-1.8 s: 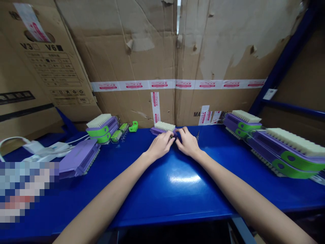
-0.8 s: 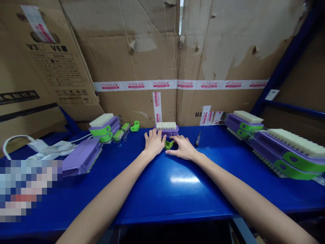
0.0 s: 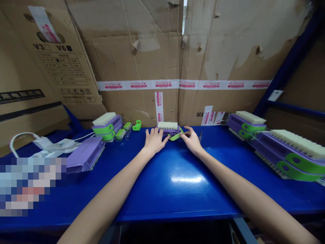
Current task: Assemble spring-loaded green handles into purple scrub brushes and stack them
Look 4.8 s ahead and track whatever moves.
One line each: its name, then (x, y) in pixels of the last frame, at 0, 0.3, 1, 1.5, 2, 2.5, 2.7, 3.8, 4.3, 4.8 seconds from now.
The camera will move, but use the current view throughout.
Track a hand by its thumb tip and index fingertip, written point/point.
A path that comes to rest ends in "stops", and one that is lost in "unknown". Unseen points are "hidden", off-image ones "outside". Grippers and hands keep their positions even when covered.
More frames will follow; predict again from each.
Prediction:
purple scrub brush with white bristles: (168, 127) (168, 127) (169, 129) (165, 130) (167, 131) (168, 131) (168, 131) (173, 133) (174, 135) (172, 136)
green U-shaped handle: (176, 136) (176, 135) (179, 136) (180, 136) (180, 136) (182, 137) (182, 137) (187, 139) (187, 140) (183, 141)
left hand: (168, 136)/(162, 132) (168, 137)/(162, 133) (166, 138)/(161, 136) (166, 136)/(156, 125) (165, 139)/(156, 124) (166, 139)/(158, 125) (167, 139)/(158, 125) (172, 139)/(163, 127) (170, 144)/(166, 126) (177, 147)/(177, 127)
right hand: (180, 133)/(183, 127) (182, 132)/(185, 127) (184, 130)/(187, 127) (185, 129)/(189, 127) (185, 130)/(188, 127) (186, 130)/(187, 128) (186, 130)/(188, 128) (189, 130)/(187, 130) (188, 129)/(186, 129) (183, 129)/(181, 127)

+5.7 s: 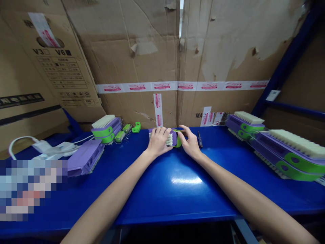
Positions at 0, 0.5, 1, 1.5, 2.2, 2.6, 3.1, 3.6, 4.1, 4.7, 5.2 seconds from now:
purple scrub brush with white bristles: (166, 138) (166, 139) (165, 139) (165, 138) (168, 137) (167, 135) (167, 134) (166, 133) (163, 133) (171, 133) (172, 132)
green U-shaped handle: (178, 140) (180, 139) (178, 139) (176, 134) (179, 137) (175, 141) (174, 141) (174, 140) (171, 137) hidden hidden
left hand: (171, 145)/(172, 130) (173, 146)/(173, 131) (170, 144)/(172, 131) (170, 144)/(173, 130) (171, 145)/(171, 129) (173, 144)/(165, 128) (170, 142)/(160, 126) (169, 140)/(159, 127) (167, 135)/(154, 125) (170, 140)/(173, 132) (169, 142)/(172, 133)
right hand: (179, 133)/(178, 126) (180, 132)/(180, 125) (177, 133)/(176, 128) (174, 137)/(175, 127) (175, 134)/(177, 127) (179, 135)/(180, 128) (180, 137)/(180, 128) (180, 138)/(179, 128) (179, 139)/(177, 128) (182, 139)/(178, 128) (178, 140)/(175, 129)

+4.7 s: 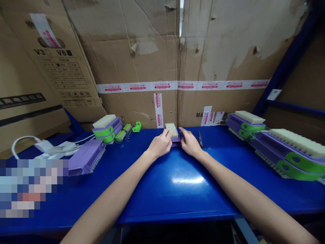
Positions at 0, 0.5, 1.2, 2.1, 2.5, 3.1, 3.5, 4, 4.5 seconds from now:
metal coil spring: (128, 136) (128, 136) hidden (133, 118) (150, 121) (163, 130) (171, 137) (173, 139) (170, 139)
left hand: (170, 139)/(174, 132) (170, 141)/(173, 133) (137, 130)/(134, 129) (131, 128)/(132, 126) (146, 127)/(150, 124) (157, 133)/(160, 132) (161, 139)/(167, 138) (166, 141)/(171, 137) (166, 139)/(166, 135)
right hand: (183, 139)/(178, 128) (179, 139)/(176, 128) (178, 142)/(175, 129) (178, 142)/(176, 129) (183, 138)/(179, 127) (171, 147)/(167, 139) (177, 141)/(176, 136) (181, 141)/(176, 136) (181, 141)/(177, 136)

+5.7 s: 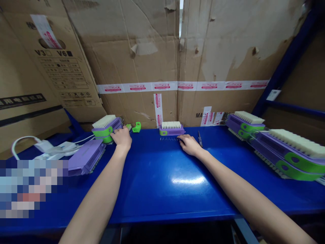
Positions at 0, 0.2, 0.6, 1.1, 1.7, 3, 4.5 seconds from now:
metal coil spring: (169, 140) (169, 140) (169, 140) (169, 140) (185, 128) (191, 131) (189, 135)
small green plastic handle piece: hidden hidden (146, 128) (157, 137) (157, 134) (171, 140) (169, 140)
left hand: (125, 134)/(125, 131) (124, 132)/(124, 128) (144, 130)/(146, 128) (162, 138)/(162, 140) (160, 128)/(160, 131) (175, 136)/(174, 137) (170, 138)/(169, 134)
right hand: (181, 141)/(177, 138) (180, 141)/(176, 138) (182, 140)/(177, 134) (181, 141)/(176, 134) (186, 130)/(185, 131) (177, 134)/(175, 133) (174, 139)/(174, 135)

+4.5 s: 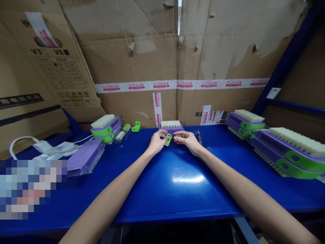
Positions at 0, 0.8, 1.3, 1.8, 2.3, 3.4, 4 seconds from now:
left hand: (170, 137)/(168, 133) (176, 143)/(174, 135) (173, 142)/(174, 136) (173, 138)/(173, 136) (171, 140)/(171, 132) (172, 138)/(170, 134) (172, 139)/(175, 132)

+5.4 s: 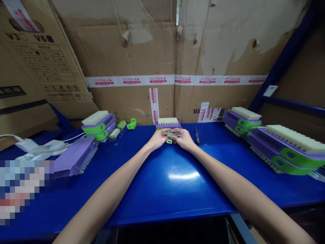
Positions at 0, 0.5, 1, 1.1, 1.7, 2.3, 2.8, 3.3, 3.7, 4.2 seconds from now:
metal coil spring: (177, 134) (177, 140) (177, 138) (175, 137) (163, 135) (173, 136) (179, 134) (180, 132) (184, 127) hidden
small green plastic handle piece: (170, 138) (170, 138) (170, 138) (170, 138) (168, 136) (166, 137) (166, 133) (166, 132) (170, 132) (173, 131)
left hand: (172, 137)/(174, 131) (172, 140)/(174, 131) (173, 138)/(173, 130) (173, 138)/(172, 130) (170, 139)/(170, 128) (169, 143)/(169, 127) (169, 140)/(169, 128) (170, 139)/(167, 127) (174, 140)/(171, 127) (167, 136)/(169, 136)
right hand: (169, 137)/(169, 134) (168, 137)/(170, 135) (169, 138)/(169, 134) (170, 138)/(169, 134) (169, 138)/(166, 133) (170, 138)/(166, 133) (169, 135)/(168, 131) (168, 136)/(169, 129) (170, 135)/(172, 126) (169, 135)/(171, 126)

